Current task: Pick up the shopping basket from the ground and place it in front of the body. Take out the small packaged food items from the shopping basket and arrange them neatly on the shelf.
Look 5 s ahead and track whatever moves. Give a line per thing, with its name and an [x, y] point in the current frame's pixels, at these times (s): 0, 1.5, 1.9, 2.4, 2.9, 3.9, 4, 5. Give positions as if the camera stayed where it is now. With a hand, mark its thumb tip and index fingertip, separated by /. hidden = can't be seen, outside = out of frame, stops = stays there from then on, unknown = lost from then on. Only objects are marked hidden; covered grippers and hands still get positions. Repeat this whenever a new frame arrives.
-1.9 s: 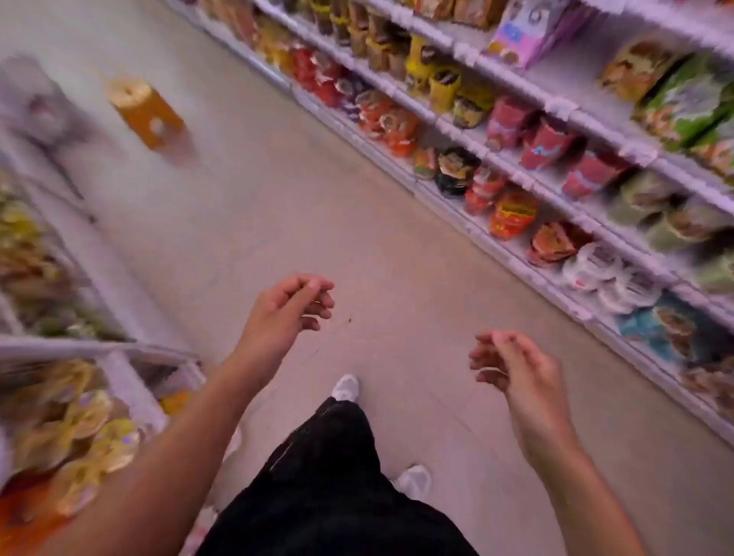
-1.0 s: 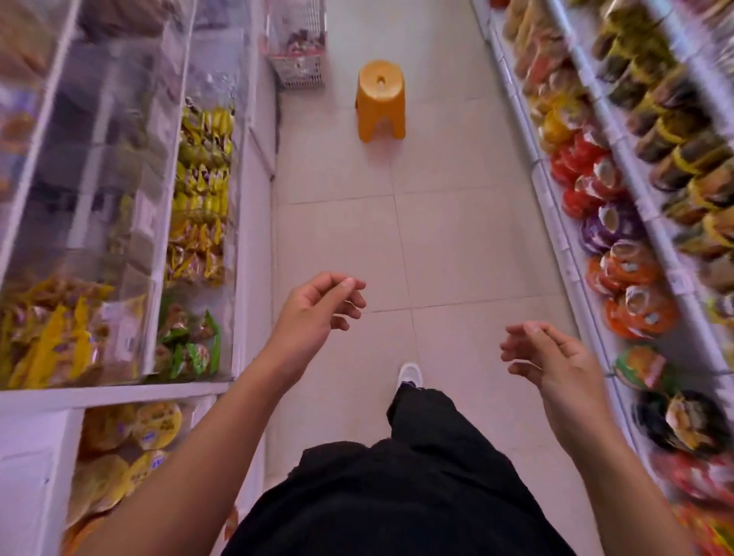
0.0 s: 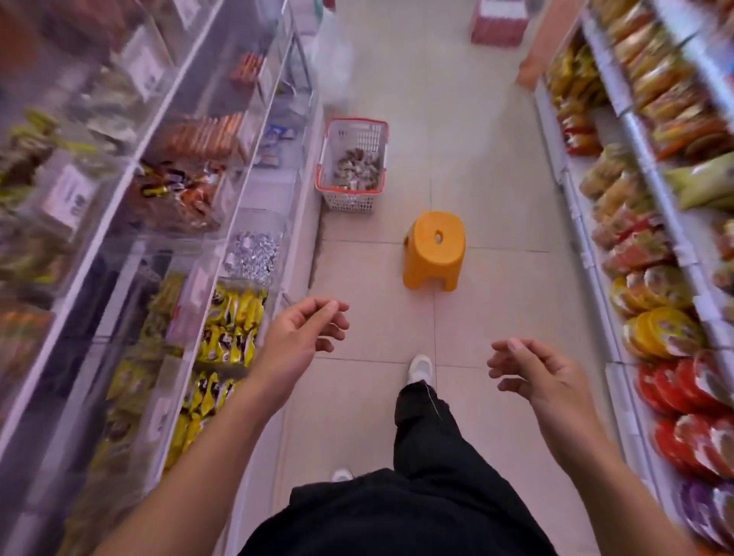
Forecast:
white shopping basket with red handles: [353, 163] [353, 163] [353, 163] [353, 163] [354, 164] [346, 242] [342, 245] [345, 239]
left hand: [331, 306]/[345, 310] [317, 1]/[324, 1] [268, 43]/[274, 30] [325, 116]/[329, 114] [334, 210]/[338, 211] [315, 282]/[322, 280] [311, 282]/[316, 283] [290, 208]/[283, 200]
right hand: [514, 342]/[493, 348] [397, 0]/[389, 6] [326, 6]/[326, 11] [345, 112]/[347, 113] [338, 192]/[339, 198] unknown

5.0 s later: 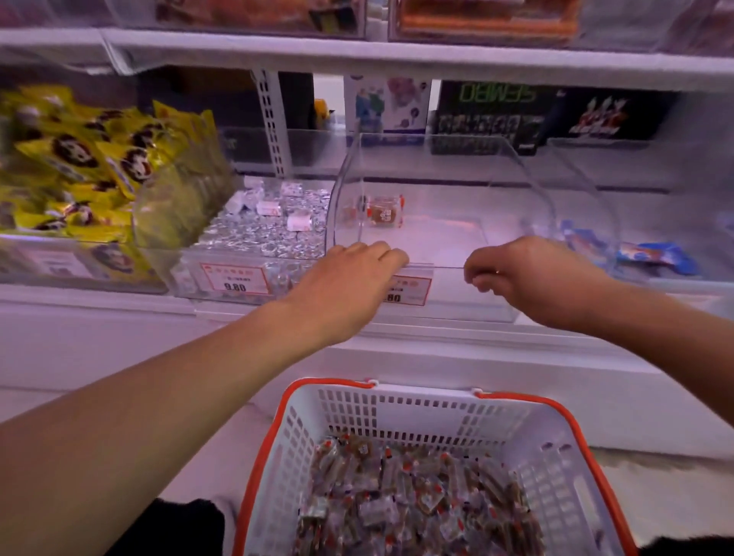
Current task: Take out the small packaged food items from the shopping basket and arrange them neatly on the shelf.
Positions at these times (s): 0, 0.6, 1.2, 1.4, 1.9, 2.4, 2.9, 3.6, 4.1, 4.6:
clear plastic bin with 10.80 price tag: [438, 229] [446, 263] stops
handful of small wrapped snacks: hidden hidden hidden hidden hidden [386, 524] [417, 502] [437, 374] [435, 360] [413, 236]
left hand: [387, 275]/[406, 254] [391, 310]/[418, 290] [395, 436]/[380, 433] [353, 525]/[335, 485] outside/[334, 540] [369, 546]/[348, 504] [395, 503]/[408, 485] [405, 347]/[430, 348] [401, 323]/[421, 314] [345, 250]/[318, 270]
right hand: [476, 277]/[471, 281] [500, 321]/[499, 329] [474, 549]/[480, 534] outside/[482, 541] outside [414, 538]/[424, 543] [443, 520]/[423, 504] [453, 379]/[448, 358] [435, 372]/[424, 319] [421, 252]/[414, 231]

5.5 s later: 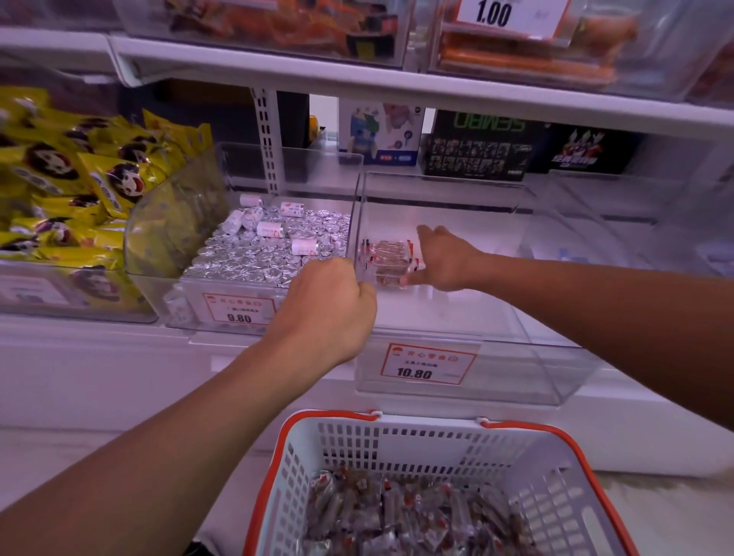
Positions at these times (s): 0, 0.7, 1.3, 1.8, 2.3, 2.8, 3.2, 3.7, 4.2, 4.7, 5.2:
handful of small wrapped snacks: hidden hidden hidden hidden outside outside [438, 515] [454, 485] [472, 491] [458, 480] [483, 479]
left hand: [362, 267]/[347, 298] [366, 255]/[346, 295] [363, 533]/[342, 513] outside outside outside [436, 489]/[446, 495] [466, 453]/[478, 454] [476, 451]/[505, 449] [463, 495]/[438, 382] [505, 542]/[471, 388]
right hand: [400, 281]/[418, 243] [381, 275]/[398, 256] outside/[419, 544] outside outside [448, 555]/[438, 552] [465, 496]/[465, 480] [531, 463]/[509, 432] [491, 420]/[490, 425] [474, 488]/[464, 438] [497, 511]/[463, 442]

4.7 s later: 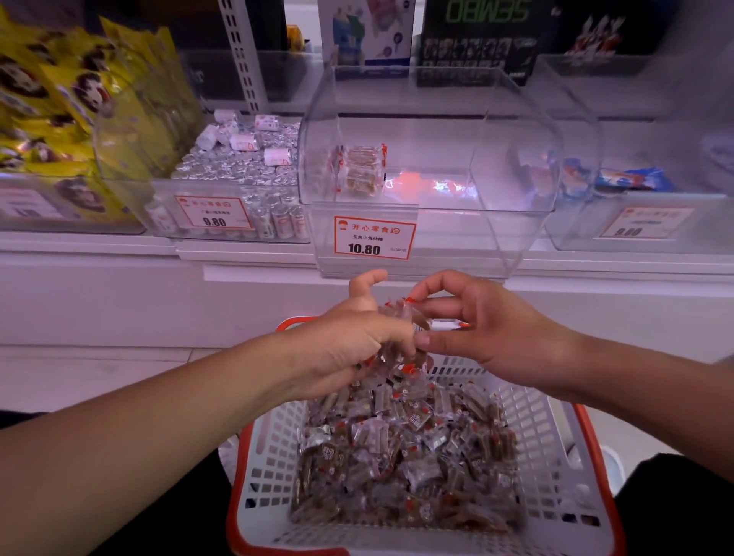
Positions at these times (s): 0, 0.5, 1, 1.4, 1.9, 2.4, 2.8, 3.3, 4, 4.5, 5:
handful of small wrapped snacks: [399, 336] [409, 323] [407, 290] [410, 127] [353, 179] [354, 186] stops
handful of small wrapped snacks: hidden hidden hidden hidden hidden hidden hidden hidden [388, 490] [403, 465] [400, 346]
left hand: [409, 353]/[396, 267] [426, 370]/[417, 262] [413, 236]/[415, 255] [313, 115]/[295, 137] [308, 166]/[305, 180] [308, 163]/[309, 174] [290, 146]/[258, 174] [339, 457]/[331, 422] [383, 518]/[383, 482] [378, 492]/[376, 482] [396, 343]/[407, 355]
right hand: [414, 343]/[410, 306] [423, 349]/[402, 303] [421, 307]/[404, 239] [418, 138]/[417, 144] [352, 200]/[357, 179] [364, 206]/[360, 190] [370, 137]/[377, 99] [424, 498]/[424, 449] [418, 515]/[405, 493] [423, 472]/[427, 466] [425, 344]/[422, 341]

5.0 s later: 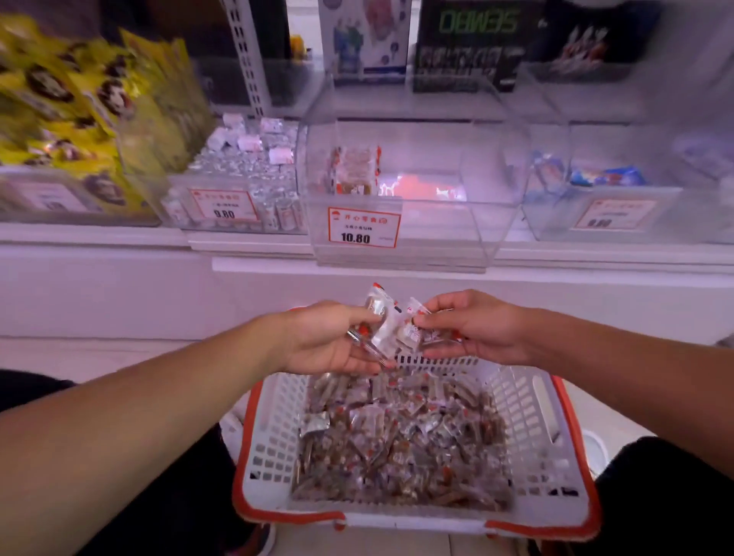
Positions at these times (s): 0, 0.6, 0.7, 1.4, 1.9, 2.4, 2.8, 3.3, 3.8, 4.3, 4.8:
handful of small wrapped snacks: [392, 326] [390, 326] [406, 324] [402, 309] [408, 308] [397, 110] [353, 202] [353, 203] [348, 186] stops
left hand: [388, 322]/[398, 334] [402, 338]/[409, 336] [408, 343]/[426, 336] [417, 349]/[434, 322] [396, 346]/[413, 292] [287, 113]/[284, 130] [307, 152]/[291, 173] [306, 151]/[296, 171] [311, 349]/[299, 358] [342, 497]/[331, 480] [324, 487]/[315, 482]
right hand: [414, 323]/[412, 321] [444, 333]/[425, 294] [435, 333]/[419, 303] [413, 325]/[398, 241] [416, 328]/[397, 292] [408, 115]/[403, 116] [348, 204]/[363, 192] [343, 209]/[355, 168] [356, 349]/[359, 348] [447, 504]/[450, 473] [417, 449]/[421, 448]

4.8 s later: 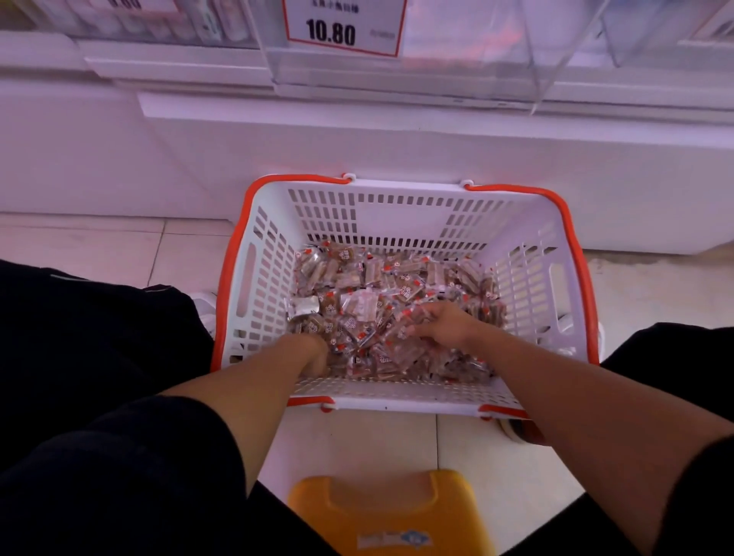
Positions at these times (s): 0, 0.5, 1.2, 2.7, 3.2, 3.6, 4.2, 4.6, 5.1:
handful of small wrapped snacks: [396, 338] [379, 313] [435, 84] outside outside [327, 4] outside outside hidden
left hand: [315, 366]/[306, 362] [353, 331]/[355, 339] outside/[444, 22] outside outside outside [269, 129]/[237, 155] [326, 357]/[315, 340] [379, 375]/[364, 358]
right hand: [412, 335]/[416, 333] [418, 280]/[424, 297] [452, 140]/[463, 56] [418, 50]/outside outside [326, 20]/outside outside [429, 378]/[431, 345] [383, 373]/[396, 353]

